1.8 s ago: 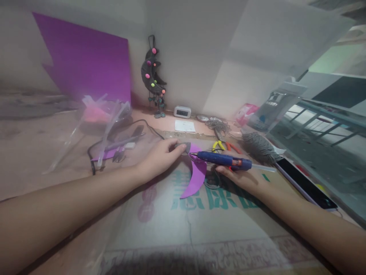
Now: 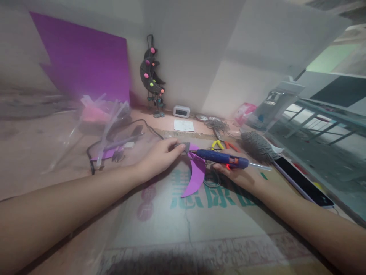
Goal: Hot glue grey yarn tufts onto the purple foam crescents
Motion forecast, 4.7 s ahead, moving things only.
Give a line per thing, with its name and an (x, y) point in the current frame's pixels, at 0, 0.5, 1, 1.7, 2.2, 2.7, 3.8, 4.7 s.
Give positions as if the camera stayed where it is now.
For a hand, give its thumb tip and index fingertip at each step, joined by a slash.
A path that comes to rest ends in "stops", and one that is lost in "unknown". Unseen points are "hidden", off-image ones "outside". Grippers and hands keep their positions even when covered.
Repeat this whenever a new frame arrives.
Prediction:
purple foam crescent: (197, 170) (198, 170) (199, 171) (200, 172) (200, 172) (200, 173) (203, 173) (192, 164)
blue hot glue gun: (220, 158) (220, 157) (220, 156) (220, 156) (221, 155) (222, 154) (220, 124) (196, 121)
left hand: (184, 146)/(182, 154) (185, 147)/(181, 155) (186, 147)/(181, 156) (187, 148)/(180, 157) (187, 149)/(180, 157) (187, 150)/(181, 158) (189, 150)/(182, 160) (177, 139)/(176, 149)
right hand: (211, 165)/(213, 163) (212, 163)/(217, 164) (211, 161)/(220, 164) (213, 161)/(217, 162) (213, 159)/(214, 160) (213, 160)/(218, 162) (216, 130)/(214, 130) (210, 129)/(203, 132)

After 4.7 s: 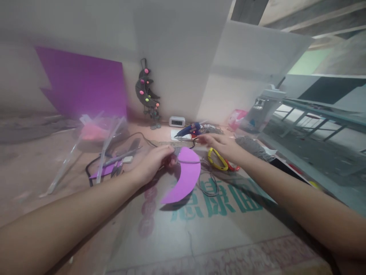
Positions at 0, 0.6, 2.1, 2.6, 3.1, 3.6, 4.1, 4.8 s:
purple foam crescent: (189, 174) (181, 170) (188, 202) (189, 208) (197, 203) (203, 179) (207, 186) (208, 193)
loose grey yarn strand: (208, 183) (206, 177) (211, 186) (212, 187) (216, 188) (221, 197) stops
left hand: (173, 151)/(174, 160) (170, 148)/(171, 156) (183, 167)/(178, 175) (184, 173)/(178, 181) (187, 168)/(181, 177) (185, 160)/(180, 171) (191, 168)/(190, 169) (188, 165)/(188, 174)
right hand: (204, 139)/(198, 142) (244, 142)/(247, 150) (201, 166)/(202, 168) (200, 165)/(200, 167) (200, 166)/(197, 162) (201, 161)/(209, 172) (200, 167)/(210, 176) (197, 174)/(209, 182)

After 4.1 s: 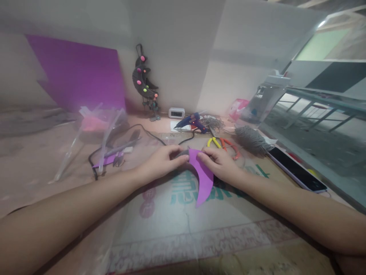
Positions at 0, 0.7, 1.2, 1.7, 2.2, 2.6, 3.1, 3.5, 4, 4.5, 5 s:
left hand: (189, 155)/(188, 158) (186, 153)/(187, 162) (186, 154)/(179, 165) (186, 155)/(182, 159) (187, 160)/(190, 160) (186, 160)/(186, 161) (183, 158)/(184, 159) (184, 155)/(185, 158) (179, 141)/(182, 143) (187, 154)/(183, 158) (187, 155)/(185, 159)
right hand: (198, 155)/(208, 164) (195, 161)/(207, 169) (196, 160)/(208, 168) (196, 161)/(207, 169) (197, 160)/(208, 168) (196, 161)/(207, 169) (196, 161)/(207, 169) (196, 161)/(207, 170) (199, 154)/(207, 163) (198, 155)/(200, 163) (196, 156)/(199, 165)

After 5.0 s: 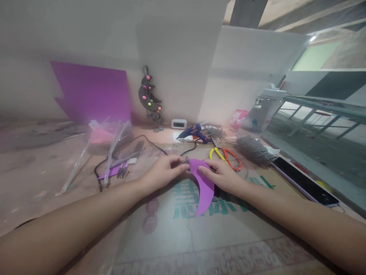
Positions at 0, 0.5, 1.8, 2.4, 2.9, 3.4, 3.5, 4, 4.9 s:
purple foam crescent: (205, 182) (206, 178) (207, 175) (206, 175) (203, 171) (202, 167) (201, 164) (206, 173) (198, 163)
left hand: (189, 166)/(188, 170) (185, 157)/(184, 170) (184, 158)/(181, 170) (186, 160)/(183, 171) (181, 155)/(180, 168) (179, 152)/(177, 165) (178, 150)/(176, 163) (181, 154)/(180, 165) (184, 155)/(177, 169)
right hand: (198, 168)/(201, 176) (200, 165)/(202, 173) (201, 160)/(208, 170) (200, 161)/(206, 170) (201, 159)/(207, 170) (200, 162)/(203, 169) (200, 163)/(201, 169) (212, 157)/(207, 166) (205, 168)/(201, 170)

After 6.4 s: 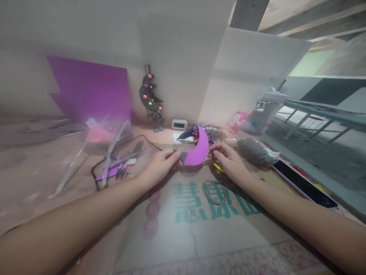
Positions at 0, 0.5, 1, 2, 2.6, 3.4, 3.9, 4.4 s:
purple foam crescent: (200, 151) (201, 159) (206, 167) (194, 147) (196, 150) stops
blue hot glue gun: (190, 134) (192, 132) (193, 130) (213, 165) (210, 170) stops
left hand: (181, 152)/(176, 165) (183, 155)/(178, 169) (185, 159)/(182, 165) (177, 149)/(173, 156) (178, 150)/(173, 159) stops
right hand: (213, 151)/(210, 150) (203, 137)/(202, 129) (193, 137)/(197, 138) (207, 172)/(209, 171) (206, 173)/(210, 174) stops

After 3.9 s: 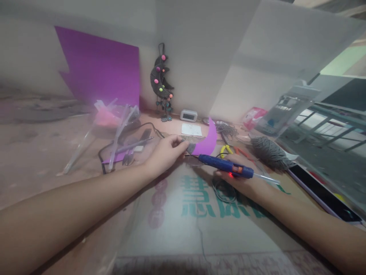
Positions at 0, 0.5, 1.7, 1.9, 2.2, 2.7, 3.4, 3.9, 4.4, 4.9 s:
blue hot glue gun: (224, 165) (224, 165) (227, 161) (227, 161) (227, 160) (228, 160) (237, 155) (231, 159) stops
right hand: (216, 170)/(221, 171) (216, 170)/(224, 172) (218, 166)/(224, 168) (219, 165)/(225, 168) (220, 165)/(226, 167) (220, 163)/(227, 167) (227, 159)/(229, 160) (222, 164)/(226, 165) stops

